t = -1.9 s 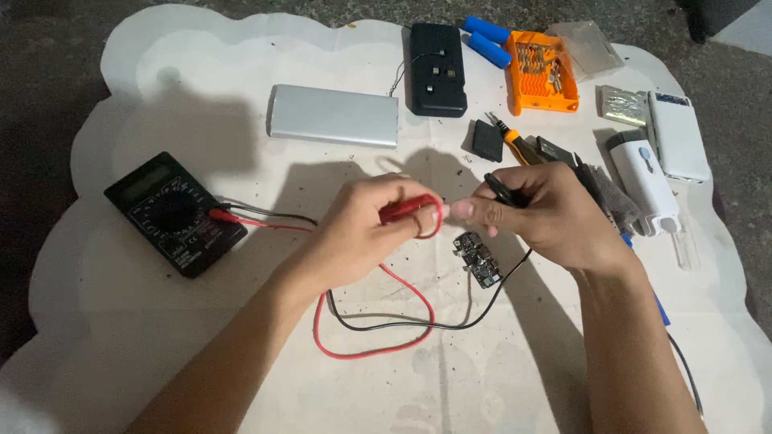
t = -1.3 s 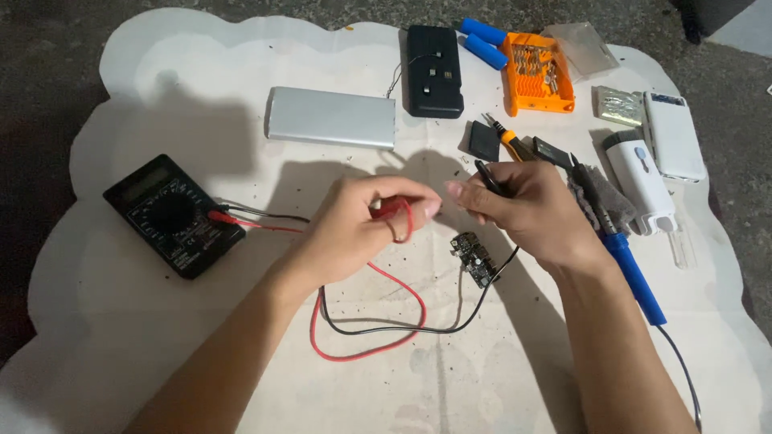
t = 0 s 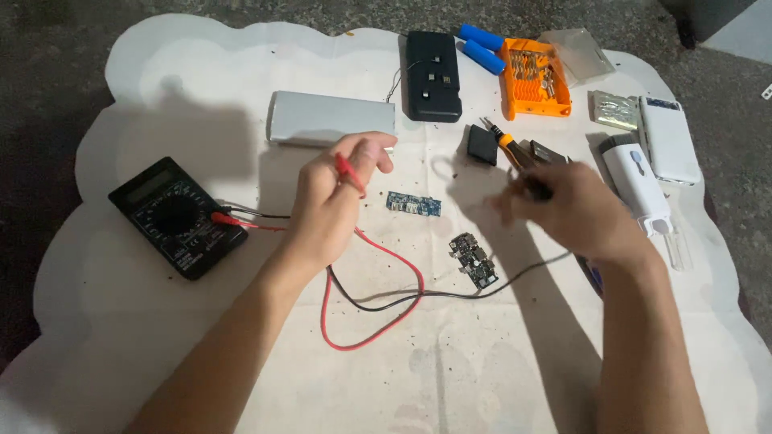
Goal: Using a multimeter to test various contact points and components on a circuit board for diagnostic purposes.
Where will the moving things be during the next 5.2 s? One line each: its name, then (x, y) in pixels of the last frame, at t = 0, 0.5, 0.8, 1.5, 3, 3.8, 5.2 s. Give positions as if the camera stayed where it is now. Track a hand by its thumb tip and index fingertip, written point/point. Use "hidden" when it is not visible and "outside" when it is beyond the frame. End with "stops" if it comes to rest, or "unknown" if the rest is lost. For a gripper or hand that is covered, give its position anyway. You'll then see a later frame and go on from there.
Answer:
red multimeter probe: (349, 170) (353, 167) (368, 169) (366, 168) (367, 172) (363, 184) (381, 193)
black multimeter probe: (533, 186) (477, 187) (522, 158) (477, 179) (476, 189) (471, 186) (475, 177)
blue circuit board: (414, 204) (414, 204) (414, 204) (414, 204) (408, 219) (430, 242) (418, 219)
black circuit board: (474, 260) (452, 197) (429, 188) stops
left hand: (370, 148)/(393, 143) (370, 139)/(379, 159) (398, 164)/(384, 160) (391, 157)/(387, 166) (387, 160)/(380, 174) (378, 160)/(370, 197) (404, 175)/(391, 201)
right hand: (479, 204)/(489, 206) (433, 211)/(450, 202) (488, 156)/(484, 152) (461, 165)/(467, 199) (451, 174)/(463, 212) (448, 174)/(454, 207) (451, 162)/(461, 203)

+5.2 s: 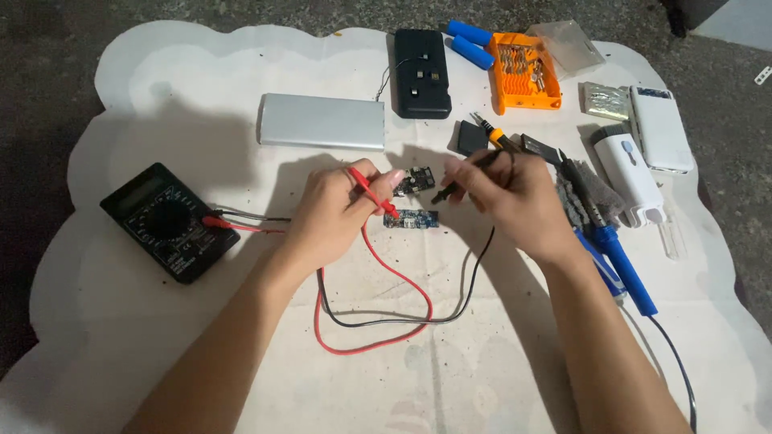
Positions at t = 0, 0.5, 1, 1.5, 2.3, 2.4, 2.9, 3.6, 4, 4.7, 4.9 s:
red multimeter probe: (374, 193) (375, 187) (376, 187) (364, 173) (364, 173) (364, 173) (365, 173) (376, 177) (391, 185) (393, 184) (381, 175)
left hand: (396, 175)/(384, 201) (397, 172)/(386, 196) (396, 173)/(385, 198) (382, 158)/(377, 177) (383, 159)/(378, 178) (384, 159)/(378, 178) (384, 158)/(378, 178) (396, 161)/(392, 183) (410, 176)/(404, 187) (411, 175)/(407, 185) (401, 164)/(400, 178)
right hand: (443, 161)/(453, 202) (431, 172)/(437, 201) (435, 175)/(442, 205) (457, 147)/(450, 180) (453, 153)/(451, 191) (450, 152)/(449, 188) (448, 150)/(449, 180) (445, 147)/(454, 191) (449, 150)/(449, 183) stops

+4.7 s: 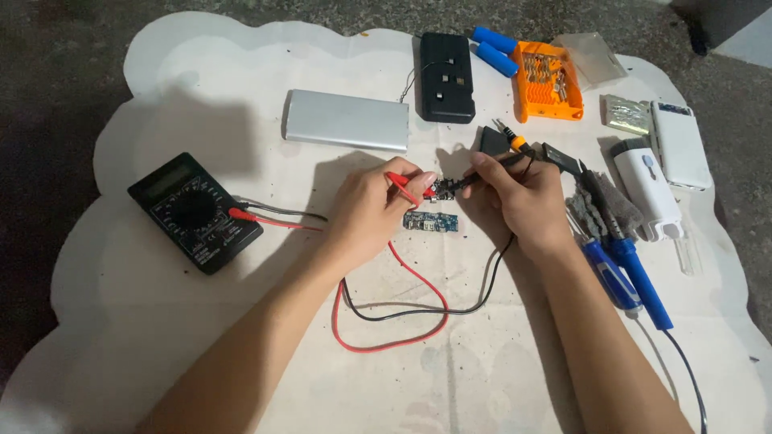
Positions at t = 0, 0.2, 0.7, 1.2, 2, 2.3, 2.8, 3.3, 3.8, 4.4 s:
red multimeter probe: (410, 183) (399, 174) (382, 165) (388, 172) stops
left hand: (429, 175)/(424, 185) (420, 164)/(416, 178) (400, 154)/(396, 171) (409, 160)/(402, 175) stops
right hand: (468, 151)/(468, 189) (465, 154)/(464, 184) (456, 155)/(455, 183) (453, 152)/(457, 196) (454, 153)/(454, 189) (452, 157)/(454, 186) (457, 156)/(454, 180) (456, 156)/(454, 179) (467, 159)/(462, 178) (494, 146)/(474, 171)

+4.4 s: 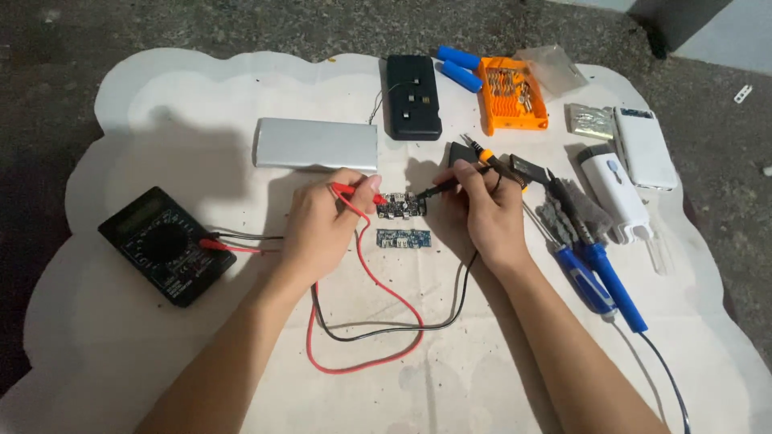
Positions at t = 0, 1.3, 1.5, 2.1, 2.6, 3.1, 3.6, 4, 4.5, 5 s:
black multimeter probe: (451, 183) (458, 179) (449, 184) (435, 189) (444, 182) (441, 179) (445, 180) (447, 180) stops
left hand: (377, 180)/(373, 198) (372, 179)/(370, 191) (377, 179)/(373, 191) (374, 182)/(369, 196) (375, 181)/(368, 190) (368, 178)/(361, 188) (367, 181)/(362, 189) (366, 179)/(363, 186) (367, 173)/(371, 184) (369, 168)/(372, 186)
right hand: (458, 163)/(442, 189) (469, 161)/(443, 181) (453, 167)/(435, 201) (432, 180)/(424, 192) (437, 172)/(428, 189) (439, 168)/(431, 187) (443, 164)/(434, 184) (440, 169)/(429, 181) stops

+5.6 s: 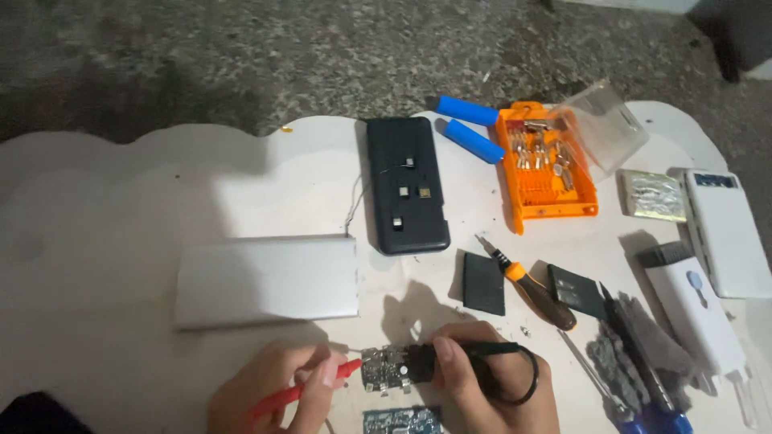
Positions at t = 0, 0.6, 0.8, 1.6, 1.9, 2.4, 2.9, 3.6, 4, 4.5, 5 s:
red multimeter probe: (308, 387) (304, 383) (306, 385) (305, 401) (305, 402) (308, 399) (316, 403) (324, 395) stops
left hand: (333, 347)/(340, 370) (328, 372)/(336, 369) (329, 374)/(336, 398) (327, 397)/(336, 402) (326, 399)/(337, 402) (328, 396)/(338, 396) (335, 400)/(345, 389) (345, 395)/(345, 385) (345, 397)/(348, 387) (346, 398)/(349, 385) (348, 395)/(351, 380)
right hand: (437, 332)/(427, 348) (445, 343)/(432, 349) (447, 339)/(436, 341) (446, 337)/(441, 350) (440, 345)/(437, 359) (440, 349)/(437, 358) (441, 351)/(436, 370) (438, 356)/(430, 359) (438, 353)/(433, 356) (447, 350)/(438, 373) (444, 346)/(444, 376)

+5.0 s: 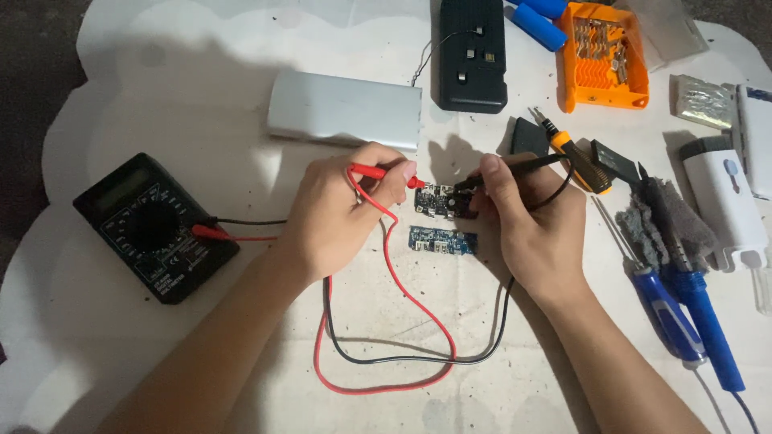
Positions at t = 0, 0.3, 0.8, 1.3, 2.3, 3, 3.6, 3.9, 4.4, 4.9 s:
red multimeter probe: (387, 176) (387, 175) (386, 176) (386, 175) (387, 181) (412, 161) (407, 192) (414, 152) (396, 131) (421, 160)
black multimeter probe: (511, 171) (511, 172) (511, 172) (519, 172) (521, 170) (561, 156) (531, 187) (544, 164) (549, 115) (414, 154)
left hand: (408, 171)/(406, 177) (407, 170)/(405, 178) (407, 173)/(407, 178) (406, 170)/(406, 181) (409, 172)/(403, 189) (443, 154)/(434, 157) (432, 220)/(447, 188) (371, 251)/(436, 127) (403, 155)/(429, 105) (431, 167)/(447, 154)
right hand: (490, 160)/(484, 194) (491, 161)/(481, 189) (492, 159)/(480, 197) (504, 155)/(496, 196) (498, 161)/(488, 175) (567, 193)/(549, 157) (534, 191)/(520, 186) (549, 178)/(526, 141) (558, 160)/(520, 158) (477, 223)/(462, 240)

